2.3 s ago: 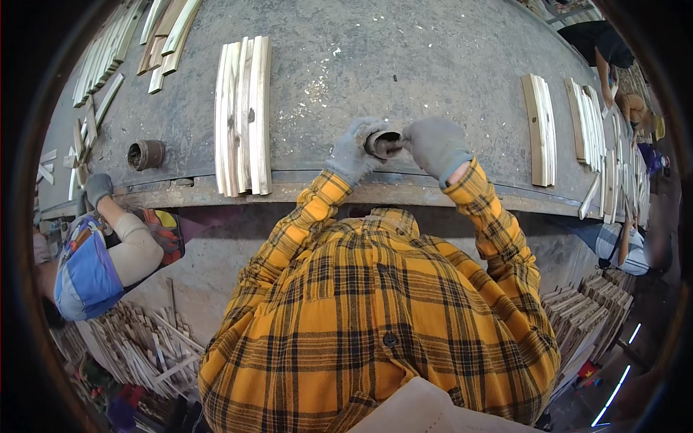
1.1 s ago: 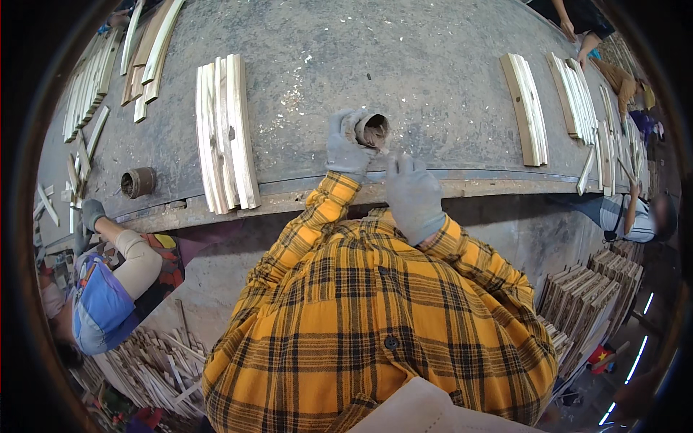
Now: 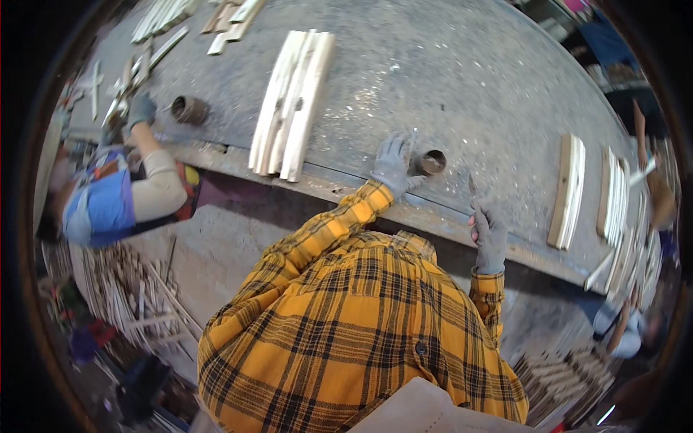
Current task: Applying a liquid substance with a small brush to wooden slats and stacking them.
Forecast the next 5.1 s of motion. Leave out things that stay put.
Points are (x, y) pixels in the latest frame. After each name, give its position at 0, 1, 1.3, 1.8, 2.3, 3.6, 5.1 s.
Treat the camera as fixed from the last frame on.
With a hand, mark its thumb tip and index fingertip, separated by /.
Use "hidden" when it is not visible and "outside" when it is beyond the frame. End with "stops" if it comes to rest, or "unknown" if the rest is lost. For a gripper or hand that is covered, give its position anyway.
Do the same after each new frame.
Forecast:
thin red-handled applicator: (473, 197) (300, 122) (312, 111) (328, 93) (455, 58) hidden outside
bundle of pale wooden slats: (291, 103) (297, 106) (297, 102) (309, 91) (407, 41) (554, 62) (540, 63)
white wooden slat with a knot: (247, 9) (247, 9) (247, 9) (247, 9) (247, 9) (247, 9) outside
left hand: (421, 177)/(412, 133) (260, 135)/(245, 135) (255, 127)/(256, 125) (289, 129)/(286, 114) (413, 70)/(402, 59) (568, 76)/(550, 68) outside
right hand: (477, 212)/(473, 208) (297, 137)/(296, 138) (302, 124)/(298, 124) (320, 105)/(321, 105) (444, 65)/(438, 69) (576, 92)/(575, 96) outside

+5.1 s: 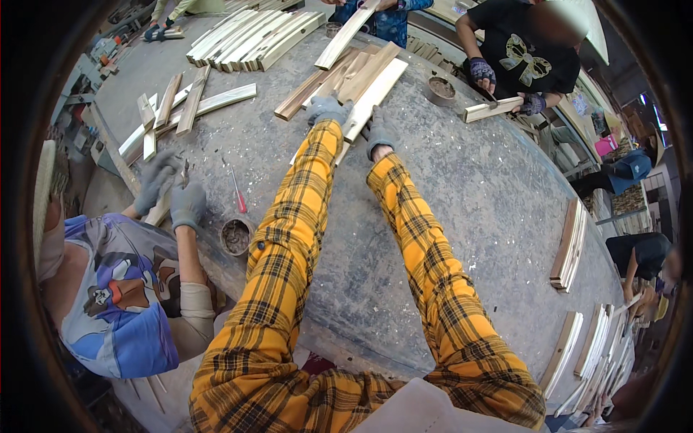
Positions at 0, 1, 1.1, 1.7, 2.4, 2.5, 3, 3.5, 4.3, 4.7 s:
thin red-handled applicator: (371, 119) hidden hidden (543, 370) (527, 378) (522, 379) (515, 381) (519, 386) (548, 375) (541, 379)
tan wooden slat with a knot: (363, 76) (496, 232) (502, 239) (496, 347) (481, 359) (486, 361) (489, 368) (487, 367) (516, 386) (521, 388)
white wooden slat with a knot: (375, 97) (478, 256) (485, 262) (543, 329) stops
light brown wooden slat: hidden (436, 320) (442, 324) (529, 351) stops
left hand: (351, 103)/(332, 92) (466, 278)/(450, 254) (465, 275)/(449, 252) (468, 374)/(479, 371) (445, 406)/(439, 386) (446, 405)/(449, 382) (441, 407)/(459, 381) (442, 403)/(452, 384) (468, 425)/(483, 404) (472, 428)/(493, 407)
right hand: (377, 107)/(374, 107) (483, 293)/(482, 287) (487, 296)/(486, 291) (542, 377)/(540, 372) (534, 380)/(533, 377) (532, 379)/(530, 376) (522, 385)/(518, 382) (524, 388)/(521, 384) (547, 386)/(551, 379) (540, 390)/(544, 384)

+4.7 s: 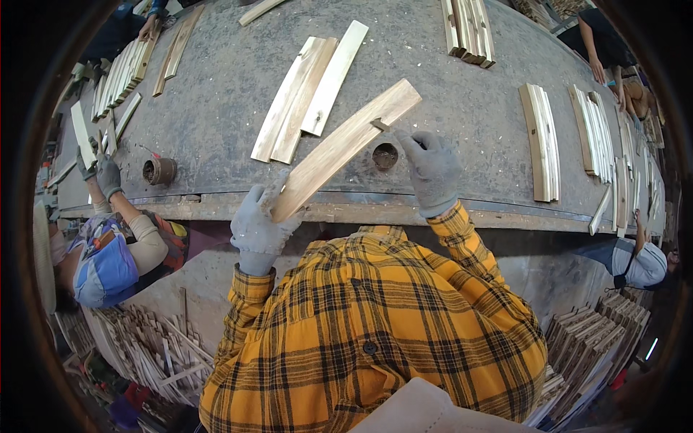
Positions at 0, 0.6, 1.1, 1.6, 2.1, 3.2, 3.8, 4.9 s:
thin red-handled applicator: (388, 129) (399, 128) (397, 118) (385, 122) (408, 119) (391, 120) (398, 120) (463, 156)
tan wooden slat with a knot: (342, 145) (345, 142) (349, 162) (349, 165) (347, 159) (351, 142) (336, 131) (445, 95)
left hand: (298, 216)/(284, 173) (302, 210)/(287, 171) (302, 200)/(339, 207) (300, 203)/(342, 209) (313, 213)/(328, 206) (313, 219)/(300, 173) (322, 186)/(320, 163) (431, 147)/(435, 140)
right hand: (414, 150)/(402, 135) (420, 144)/(413, 131) (415, 134)/(414, 121) (407, 137)/(400, 125) (414, 139)/(411, 122) (413, 142)/(405, 128) (410, 141)/(405, 136) (449, 171)/(441, 168)

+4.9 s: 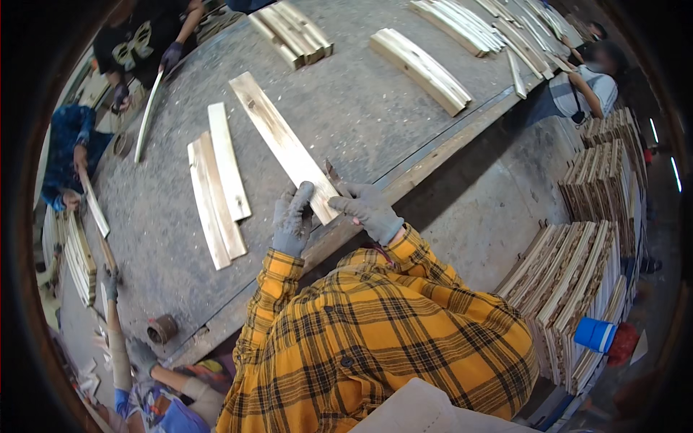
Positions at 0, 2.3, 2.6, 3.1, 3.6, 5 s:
thin red-handled applicator: (335, 178) (278, 209) (252, 235) (259, 240) (266, 229) (251, 266)
white wooden slat with a knot: (227, 160) (219, 194) (241, 187) (242, 196) (260, 191) (255, 199)
left hand: (306, 191)/(308, 181) (208, 254)/(220, 245) (228, 244)/(238, 236) (234, 252)/(239, 251) (228, 241)/(248, 229) (221, 250)/(245, 234)
right hand: (329, 202)/(327, 200) (289, 216)/(284, 211) (269, 237)/(263, 233) (277, 244)/(271, 239) (286, 233)/(278, 228) (271, 266)/(262, 260)

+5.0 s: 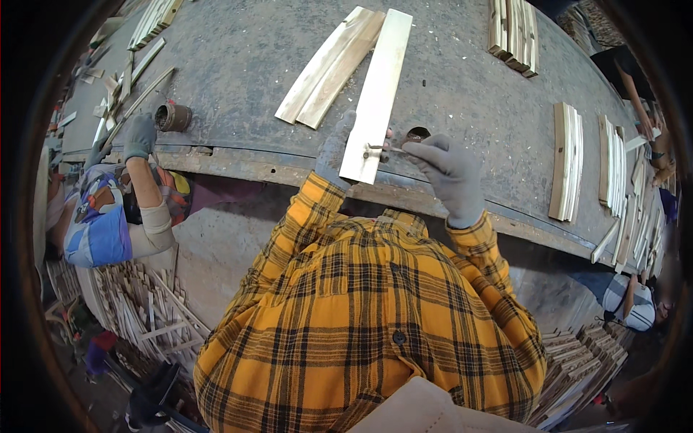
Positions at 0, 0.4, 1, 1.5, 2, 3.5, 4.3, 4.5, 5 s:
thin red-handled applicator: (388, 148) (380, 148) (384, 148) (382, 161) (380, 149) (377, 160) (393, 157) (376, 166) (374, 175)
white wooden slat with a knot: (377, 94) (376, 97) (366, 93) (369, 95) (370, 89) (360, 81) (355, 101) stops
left hand: (349, 110)/(380, 115) (346, 109)/(380, 112) (341, 106)/(371, 109) (345, 109)/(375, 111) (345, 106)/(374, 108) (367, 107)/(363, 95) (327, 65)/(358, 76) stops
right hand: (410, 164)/(407, 151) (412, 161)/(403, 148) (411, 169)/(402, 156) (412, 176)/(400, 160) (410, 173)/(400, 156) (383, 173)/(396, 153) (414, 171)/(410, 155) (402, 179)/(393, 163) (402, 188)/(391, 175)

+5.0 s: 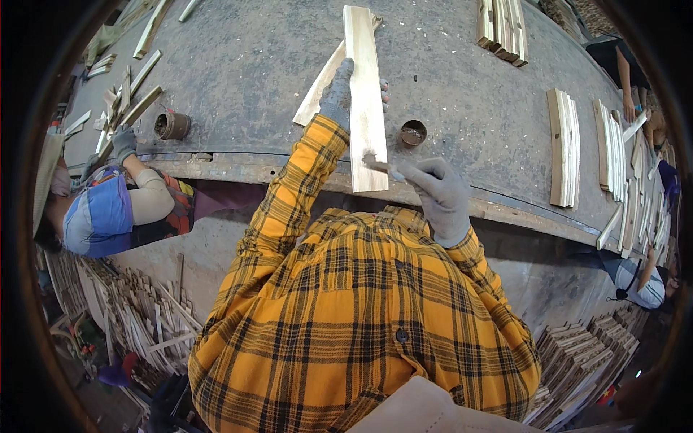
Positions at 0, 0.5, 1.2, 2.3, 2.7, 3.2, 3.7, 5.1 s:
thin red-handled applicator: (384, 168) (382, 160) (397, 180) (536, 102) (556, 109) (562, 125) (607, 154) (468, 124)
white wooden slat with a knot: (366, 97) (366, 97) (371, 93) (535, 87) (560, 95) (557, 104) (608, 160) (608, 160)
light brown wooden slat: (326, 75) (326, 75) (326, 75) (326, 75) (283, 81) (265, 113) (347, 75) (347, 108)
left hand: (346, 57)/(375, 72) (347, 57)/(374, 72) (354, 56)/(374, 67) (393, 65)/(396, 64) (291, 89)/(289, 86) (240, 159)/(229, 158) (329, 136)/(302, 118) (325, 189)/(306, 160)
right hand: (412, 183)/(402, 169) (412, 178)/(399, 163) (418, 188)/(416, 175) (520, 119)/(521, 116) (553, 117)/(556, 117) (564, 126)/(563, 129) (604, 161)/(601, 157) (474, 136)/(475, 128)

